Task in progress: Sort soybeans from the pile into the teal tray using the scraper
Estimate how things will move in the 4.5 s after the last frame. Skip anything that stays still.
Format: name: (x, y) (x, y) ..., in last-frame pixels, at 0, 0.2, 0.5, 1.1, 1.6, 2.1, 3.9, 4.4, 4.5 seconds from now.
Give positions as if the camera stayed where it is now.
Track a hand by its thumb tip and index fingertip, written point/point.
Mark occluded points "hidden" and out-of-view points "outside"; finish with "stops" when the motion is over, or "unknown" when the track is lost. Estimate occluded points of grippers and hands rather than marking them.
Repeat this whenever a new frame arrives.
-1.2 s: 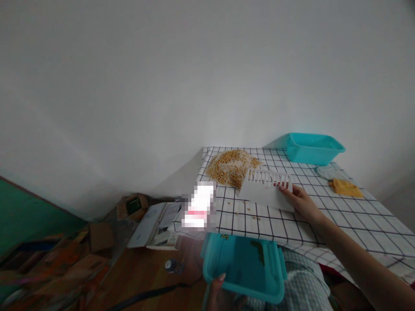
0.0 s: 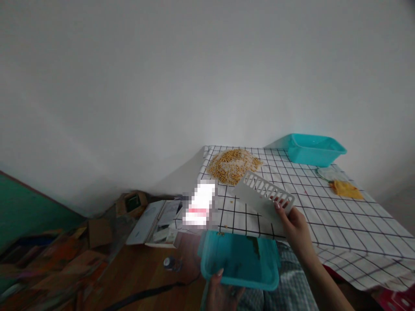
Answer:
white slotted plastic scraper: (262, 196) (255, 205) (259, 232) (263, 214) (266, 179) stops
left hand: (220, 271)/(223, 263) (218, 272)/(221, 261) (218, 272)/(220, 259) (218, 271)/(224, 262) (226, 269)/(230, 262) stops
right hand: (276, 206)/(271, 202) (269, 213)/(262, 206) (279, 238)/(271, 232) (282, 221)/(274, 217) (281, 176)/(276, 175) (280, 179)/(275, 177) stops

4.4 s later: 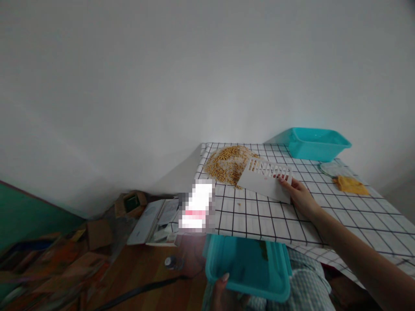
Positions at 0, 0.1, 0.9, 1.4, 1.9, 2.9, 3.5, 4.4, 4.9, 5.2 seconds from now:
white slotted plastic scraper: (266, 180) (265, 180) (265, 181) (267, 180) (265, 181) (257, 209) (260, 193) (270, 181) (268, 181) (266, 182)
right hand: (282, 179)/(275, 176) (282, 179)/(275, 176) (281, 180)/(275, 178) (283, 179)/(276, 177) (282, 180)/(275, 178) (274, 206)/(268, 209) (277, 191)/(271, 194) (286, 179)/(280, 178) (284, 180)/(277, 179) (282, 181)/(275, 179)

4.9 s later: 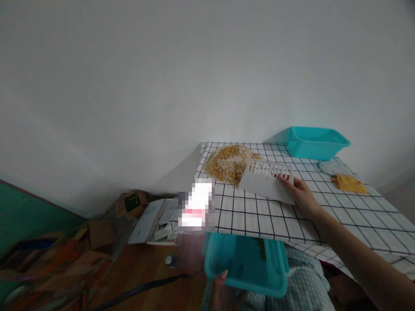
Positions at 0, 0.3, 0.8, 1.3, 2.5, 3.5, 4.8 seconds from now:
white slotted plastic scraper: (267, 180) (265, 181) (261, 183) (259, 209) (266, 181) (266, 179) (257, 196)
right hand: (282, 179)/(276, 178) (281, 180)/(274, 178) (277, 183)/(269, 181) (271, 200)/(267, 206) (280, 180)/(275, 178) (281, 179)/(276, 176) (272, 193)/(269, 197)

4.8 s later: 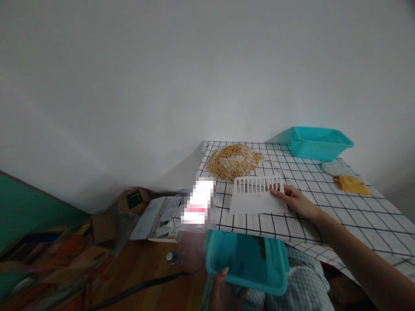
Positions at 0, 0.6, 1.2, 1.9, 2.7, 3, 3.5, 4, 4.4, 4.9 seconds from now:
white slotted plastic scraper: (259, 195) (275, 172) (265, 180) (268, 177) (265, 176) (265, 177) (263, 179) (258, 177) (255, 180) (254, 201)
right hand: (274, 193)/(270, 196) (293, 173)/(287, 169) (281, 180)/(275, 177) (284, 178)/(278, 175) (280, 178)/(274, 175) (281, 178)/(274, 176) (280, 179)/(273, 175) (273, 177)/(266, 174) (272, 179)/(262, 177) (271, 197)/(267, 202)

